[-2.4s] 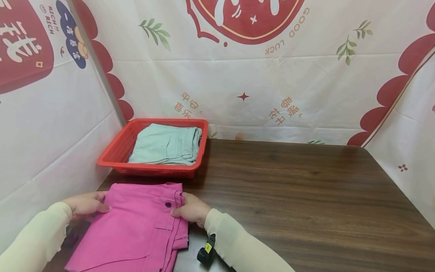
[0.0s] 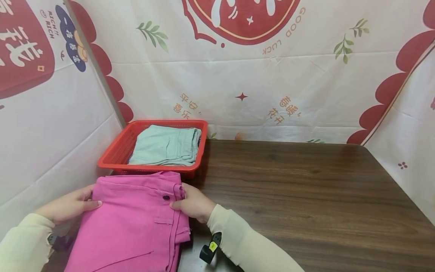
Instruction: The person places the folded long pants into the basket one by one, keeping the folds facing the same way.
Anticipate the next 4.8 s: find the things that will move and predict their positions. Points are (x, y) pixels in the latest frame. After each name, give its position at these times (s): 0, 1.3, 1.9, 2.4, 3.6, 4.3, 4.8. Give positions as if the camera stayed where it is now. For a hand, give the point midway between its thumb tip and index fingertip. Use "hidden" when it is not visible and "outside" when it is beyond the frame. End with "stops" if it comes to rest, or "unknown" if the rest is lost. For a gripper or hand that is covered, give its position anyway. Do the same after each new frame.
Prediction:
folded pink pants: (129, 225) (131, 214) (132, 202) (135, 194) (147, 167) (153, 154) (154, 146)
left hand: (113, 193) (107, 183) (107, 173) (110, 168) (119, 145) (125, 133) (126, 125)
right hand: (175, 199) (176, 189) (178, 178) (181, 171) (189, 145) (195, 133) (196, 129)

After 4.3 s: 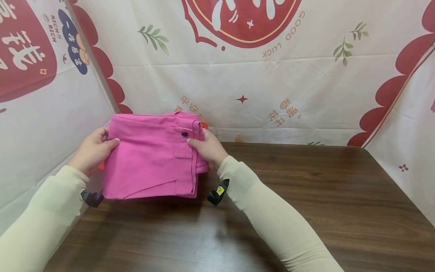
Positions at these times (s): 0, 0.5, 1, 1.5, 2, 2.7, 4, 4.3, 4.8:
folded pink pants: (154, 156) (154, 148) (155, 141) (156, 138) (154, 138) (155, 131) (161, 140) (161, 144) (162, 144)
left hand: (126, 135) (127, 127) (130, 122) (131, 119) (130, 119) (127, 114) (138, 132) (140, 145) (144, 151)
right hand: (195, 135) (197, 131) (195, 132) (195, 128) (194, 127) (195, 121) (195, 137) (195, 140) (194, 141)

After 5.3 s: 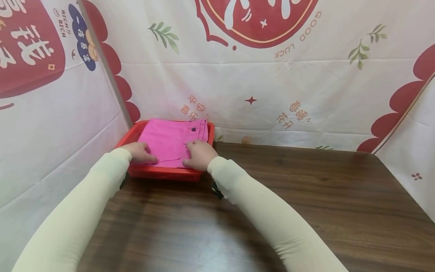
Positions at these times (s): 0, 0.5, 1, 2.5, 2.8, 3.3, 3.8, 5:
left hand: (160, 157) (160, 159) (160, 160) (175, 144) (175, 145) (174, 145) (174, 145) (166, 152)
right hand: (191, 155) (189, 161) (190, 164) (189, 162) (191, 152) (195, 141) (195, 146) (187, 163)

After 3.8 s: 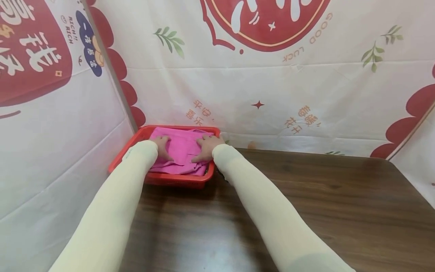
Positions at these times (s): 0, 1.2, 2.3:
left hand: (180, 150) (171, 157) unknown
right hand: (200, 150) (192, 169) unknown

